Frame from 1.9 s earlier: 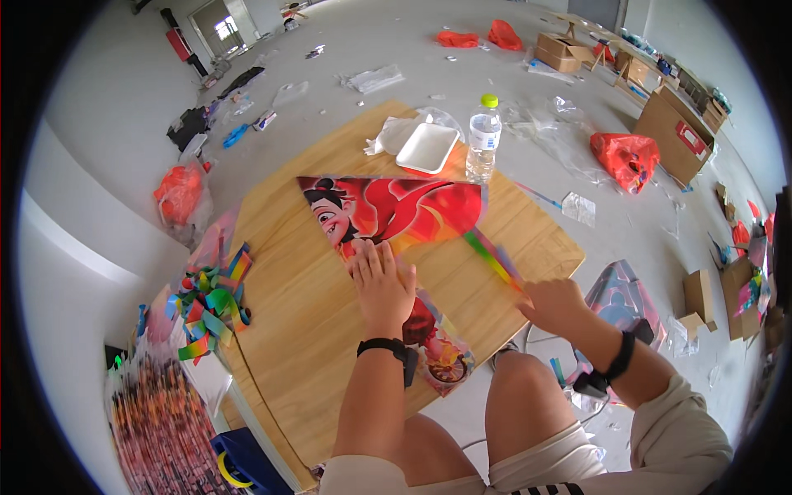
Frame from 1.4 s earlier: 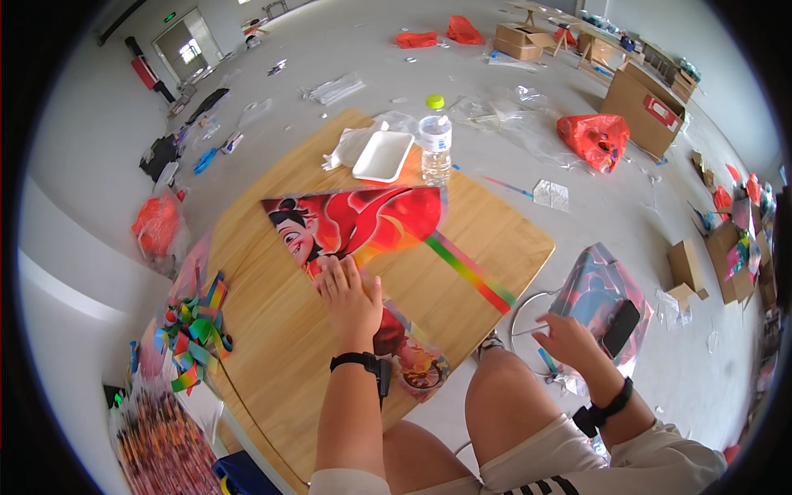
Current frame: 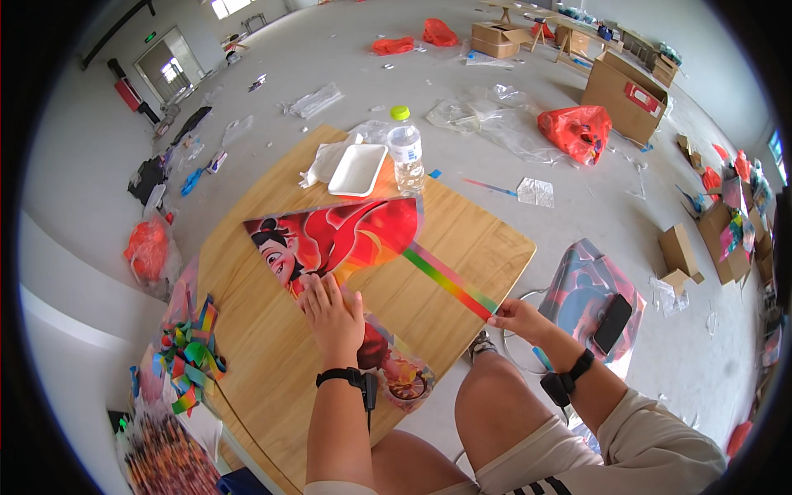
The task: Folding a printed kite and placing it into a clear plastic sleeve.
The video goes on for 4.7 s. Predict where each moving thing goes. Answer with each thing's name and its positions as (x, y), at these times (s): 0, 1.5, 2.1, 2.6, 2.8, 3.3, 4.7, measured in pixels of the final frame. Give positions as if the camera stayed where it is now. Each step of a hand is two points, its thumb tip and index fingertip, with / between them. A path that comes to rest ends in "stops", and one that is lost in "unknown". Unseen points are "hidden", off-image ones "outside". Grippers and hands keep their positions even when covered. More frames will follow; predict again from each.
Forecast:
red printed kite with rainbow tails: (332, 255) (331, 256) (331, 255) (332, 256) (332, 256) (331, 256) (336, 316)
right hand: (488, 320)/(484, 310) (491, 326)/(494, 327) (489, 329)/(489, 329) (495, 326)/(497, 327) (495, 326)/(497, 325) (490, 321)/(491, 299) (472, 331)/(466, 315)

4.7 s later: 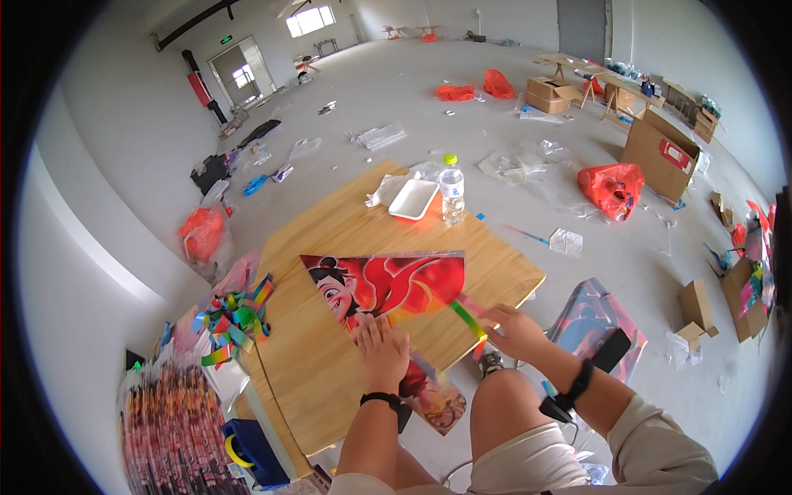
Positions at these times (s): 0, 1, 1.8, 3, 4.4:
red printed kite with rainbow tails: (384, 301) (382, 297) (376, 286) stops
left hand: (406, 338)/(382, 317) (348, 306)/(334, 311) (330, 288)/(320, 291) (407, 370)/(386, 341) (388, 330)/(370, 306)
right hand: (488, 331)/(486, 318) (425, 326)/(418, 296) (410, 321)/(404, 290) (400, 339)/(385, 317) (476, 291)/(473, 286)

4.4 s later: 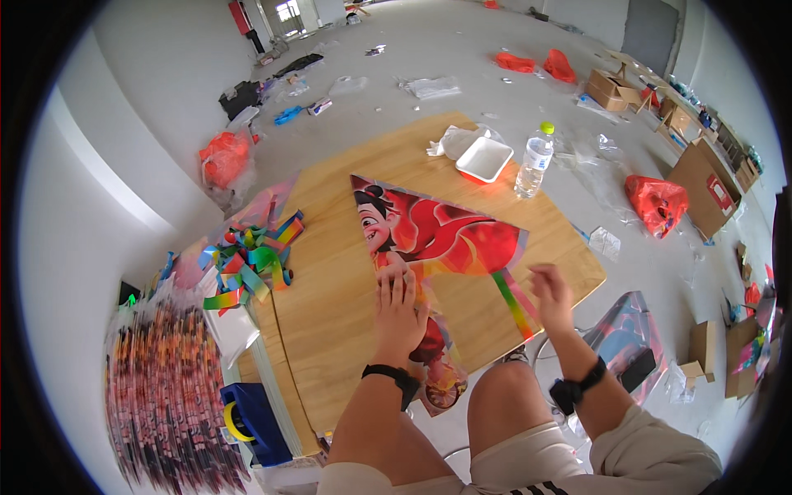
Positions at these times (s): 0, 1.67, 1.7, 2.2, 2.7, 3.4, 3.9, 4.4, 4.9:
right hand: (535, 278)/(531, 272) (532, 304)/(535, 299) (528, 291)/(532, 288) (426, 215)/(430, 224) (399, 205)/(405, 221) (418, 240)/(409, 231) (427, 262)/(418, 232) (456, 249)/(447, 216) (494, 319)/(493, 277)

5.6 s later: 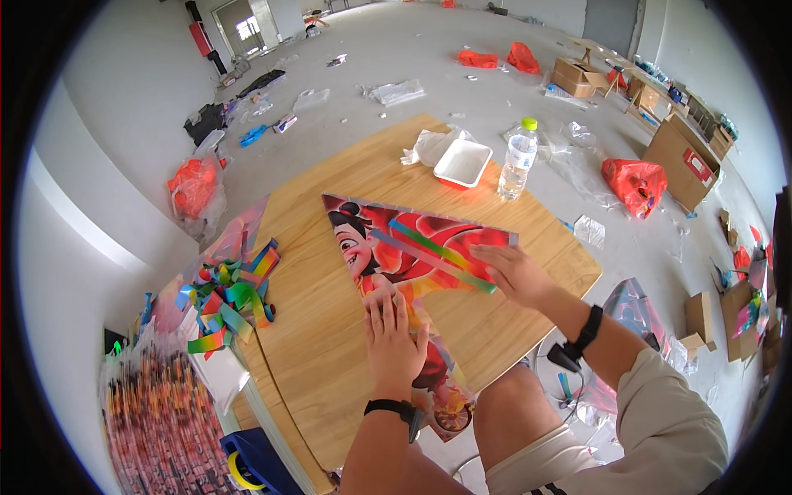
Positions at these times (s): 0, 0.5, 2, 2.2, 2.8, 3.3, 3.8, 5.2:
red printed kite with rainbow tails: (406, 267) (408, 265) (407, 265) (409, 267) (408, 266) (409, 266) (408, 264) (396, 299)
right hand: (493, 277)/(475, 254) (481, 260)/(456, 254) (507, 283)/(490, 260) (508, 310)/(495, 276) (507, 313)/(495, 277) (493, 238)/(500, 219) (493, 238)/(498, 228) (424, 354)/(432, 331)

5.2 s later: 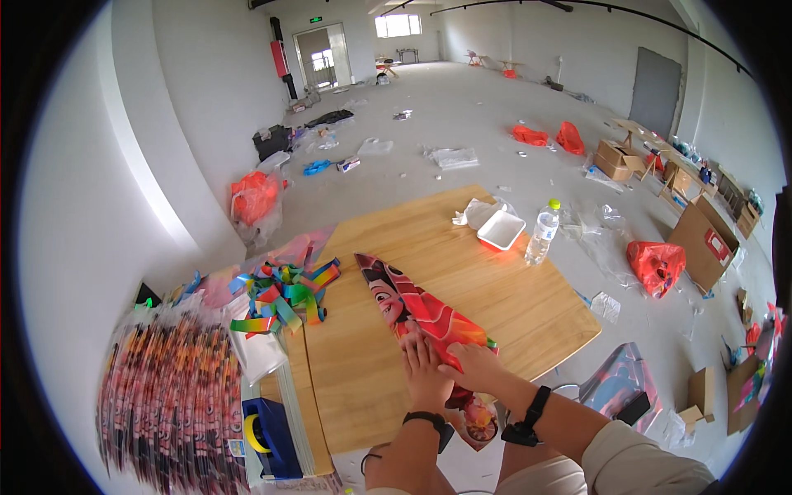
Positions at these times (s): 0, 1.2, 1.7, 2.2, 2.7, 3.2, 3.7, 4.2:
left hand: (445, 361)/(427, 338) (429, 355)/(422, 336) (431, 356)/(421, 338) (436, 356)/(424, 339) (439, 354)/(427, 337) (433, 354)/(426, 336) (428, 355)/(423, 335) (426, 355)/(421, 339)
right hand: (444, 368)/(454, 353) (452, 377)/(451, 356) (448, 369)/(446, 343) (440, 339)/(441, 310) (416, 309)/(412, 283) (463, 380)/(454, 354) (450, 387)/(449, 355) (448, 388)/(447, 351)

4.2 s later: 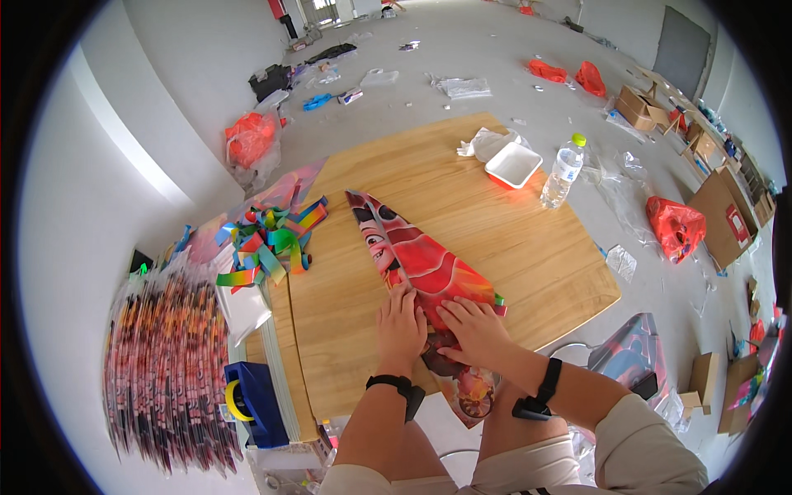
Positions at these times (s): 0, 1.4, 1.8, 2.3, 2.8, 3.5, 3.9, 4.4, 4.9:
left hand: (420, 310)/(414, 291) (432, 319)/(418, 295) (432, 319)/(419, 296) (429, 316)/(418, 296) (430, 311)/(419, 283) (432, 311)/(419, 284) (432, 315)/(418, 283) (444, 338)/(433, 305) (442, 349)/(436, 317)
right hand: (443, 350)/(443, 307) (460, 338)/(441, 306) (464, 333)/(443, 309) (448, 352)/(440, 312) (442, 352)/(440, 313) (445, 309)/(440, 271) (441, 321)/(436, 277) (440, 318)/(435, 277) (456, 284)/(458, 256)

